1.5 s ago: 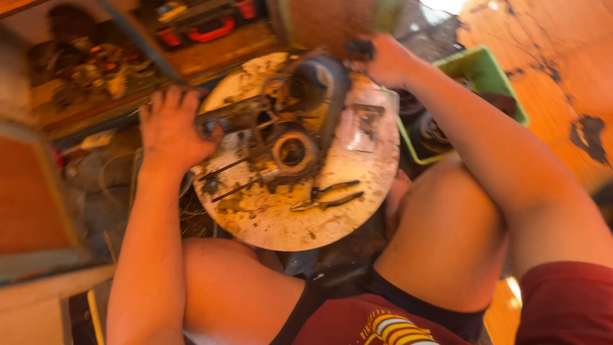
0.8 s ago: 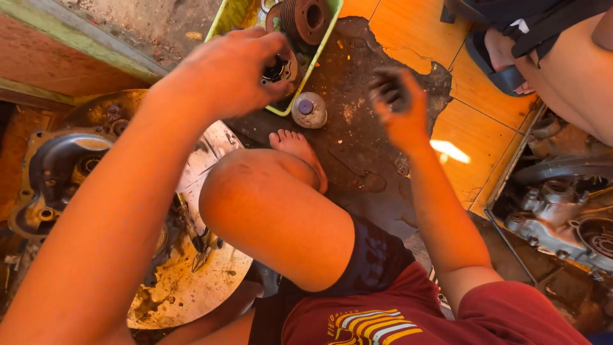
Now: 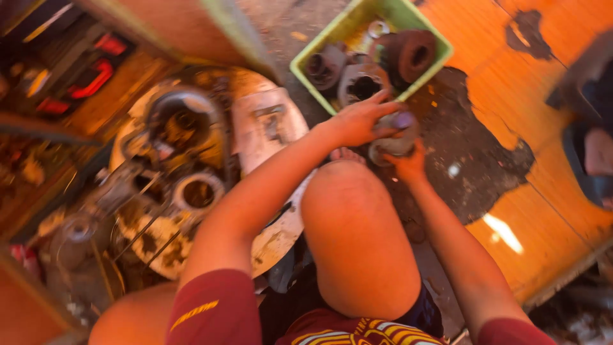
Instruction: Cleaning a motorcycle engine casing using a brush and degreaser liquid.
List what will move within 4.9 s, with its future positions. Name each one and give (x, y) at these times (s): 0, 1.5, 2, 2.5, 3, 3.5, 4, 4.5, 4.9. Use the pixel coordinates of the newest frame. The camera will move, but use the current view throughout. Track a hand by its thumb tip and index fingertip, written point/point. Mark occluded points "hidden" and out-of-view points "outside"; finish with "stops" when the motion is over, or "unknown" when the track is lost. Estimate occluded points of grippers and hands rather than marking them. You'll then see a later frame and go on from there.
plastic bottle of degreaser with blue cap: (396, 137) (217, 123) (201, 147) (157, 121) (207, 154) (165, 190) (174, 179) (197, 149) (241, 130)
left hand: (397, 132)/(403, 111) (204, 134)/(221, 133) (226, 161)/(237, 174) (177, 139)/(206, 108) (217, 178)/(228, 135) (190, 209)/(194, 182) (206, 212)/(204, 176) (212, 176)/(221, 142) (230, 157)/(241, 118)
right hand: (382, 156)/(405, 136) (191, 151)/(186, 117) (206, 177)/(210, 145) (167, 156)/(149, 113) (216, 183)/(214, 146) (191, 209)/(177, 185) (201, 217)/(186, 190) (215, 180)/(197, 140) (259, 139)/(229, 90)

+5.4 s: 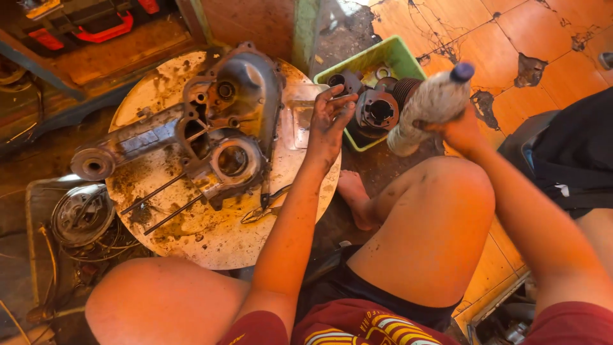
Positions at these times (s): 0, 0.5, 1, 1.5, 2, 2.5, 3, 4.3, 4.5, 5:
plastic bottle of degreaser with blue cap: (429, 110) (448, 146) (451, 152) (455, 150) (346, 142) stops
black-handled cleaning brush: (265, 196) (265, 196) (265, 196) (265, 196) (264, 196) (263, 195) (262, 185) (285, 77) (280, 65) (275, 56)
metal motorcycle engine casing: (206, 129) (206, 129) (206, 129) (206, 129) (206, 129) (208, 117) (214, 120) (223, 117) stops
left hand: (355, 105)/(342, 86) (401, 125)/(397, 115) (406, 128)/(403, 122) (390, 117)/(386, 111) (361, 79)/(355, 70) (204, 110)/(176, 82) (151, 131)/(134, 105) (211, 118)/(188, 88) (214, 120)/(186, 85) (219, 123)/(190, 88)
right hand: (416, 127)/(440, 93) (419, 172)/(441, 154) (436, 214)/(455, 202) (455, 207)/(475, 200) (481, 138)/(509, 127) (285, 202)/(261, 199) (270, 193)/(273, 190) (278, 89)/(279, 75) (268, 85)/(269, 74) (264, 61)/(273, 55)

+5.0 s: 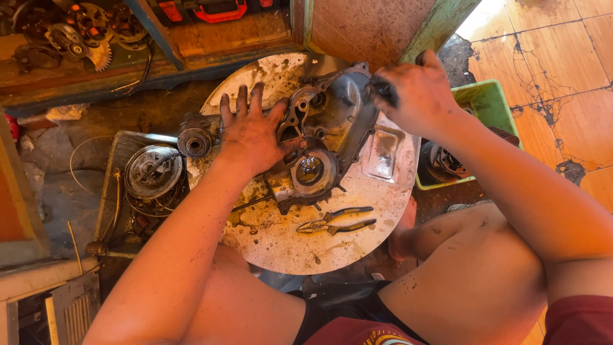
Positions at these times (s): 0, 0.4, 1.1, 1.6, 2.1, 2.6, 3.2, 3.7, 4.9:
black-handled cleaning brush: (381, 91) (370, 95) (365, 105) (371, 96) (372, 93) (360, 113) (360, 104) (346, 110) (354, 114)
right hand: (368, 93)/(377, 89) (365, 103)/(370, 93) (358, 118)/(365, 120) (366, 102)/(375, 102) (367, 96)/(373, 89) (356, 126)/(364, 127) (363, 122)/(364, 117) (380, 153)/(359, 130) (347, 124)/(342, 120)

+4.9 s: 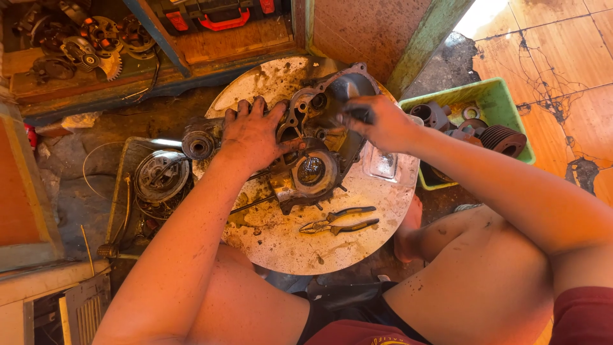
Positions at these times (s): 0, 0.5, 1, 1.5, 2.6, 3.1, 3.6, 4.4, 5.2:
black-handled cleaning brush: (352, 114) (353, 112) (356, 106) (356, 114) (361, 110) (358, 113) (352, 134) (380, 102) (359, 98)
right hand: (344, 123)/(340, 120) (345, 123)/(337, 116) (349, 113)/(344, 115) (347, 123)/(346, 123) (358, 122)/(359, 106) (359, 124)/(362, 116) (350, 144)/(358, 143) (373, 107)/(380, 106) (377, 118)/(364, 109)

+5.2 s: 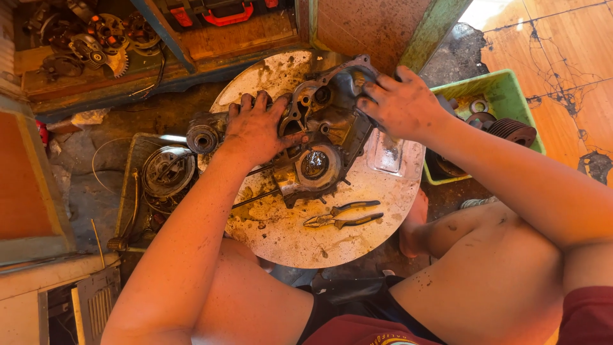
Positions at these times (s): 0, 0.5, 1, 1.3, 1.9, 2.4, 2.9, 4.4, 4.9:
black-handled cleaning brush: (362, 91) (354, 114) (361, 100) (358, 114) (364, 110) (355, 110) (354, 98) (351, 115) (364, 89)
right hand: (380, 112)/(367, 102) (375, 132)/(359, 117) (383, 142)/(367, 111) (377, 130)/(360, 114) (360, 119)/(357, 107) (348, 117)/(349, 111) (347, 102)/(347, 101) (351, 122)/(348, 123) (353, 91)/(357, 87)

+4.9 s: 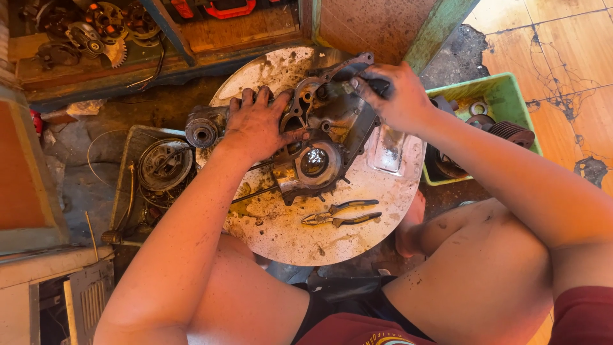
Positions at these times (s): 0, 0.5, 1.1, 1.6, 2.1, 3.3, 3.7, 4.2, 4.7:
black-handled cleaning brush: (369, 86) (348, 100) (357, 92) (370, 105) (341, 104) (373, 106) (373, 93) (374, 101) (356, 112)
right hand: (358, 88)/(362, 84) (339, 112)/(334, 103) (353, 87)/(348, 91) (349, 107)/(355, 118) (343, 131)/(348, 124) (372, 112)/(369, 103) (368, 93)/(368, 88) (370, 108)/(374, 107) (352, 123)/(348, 116)

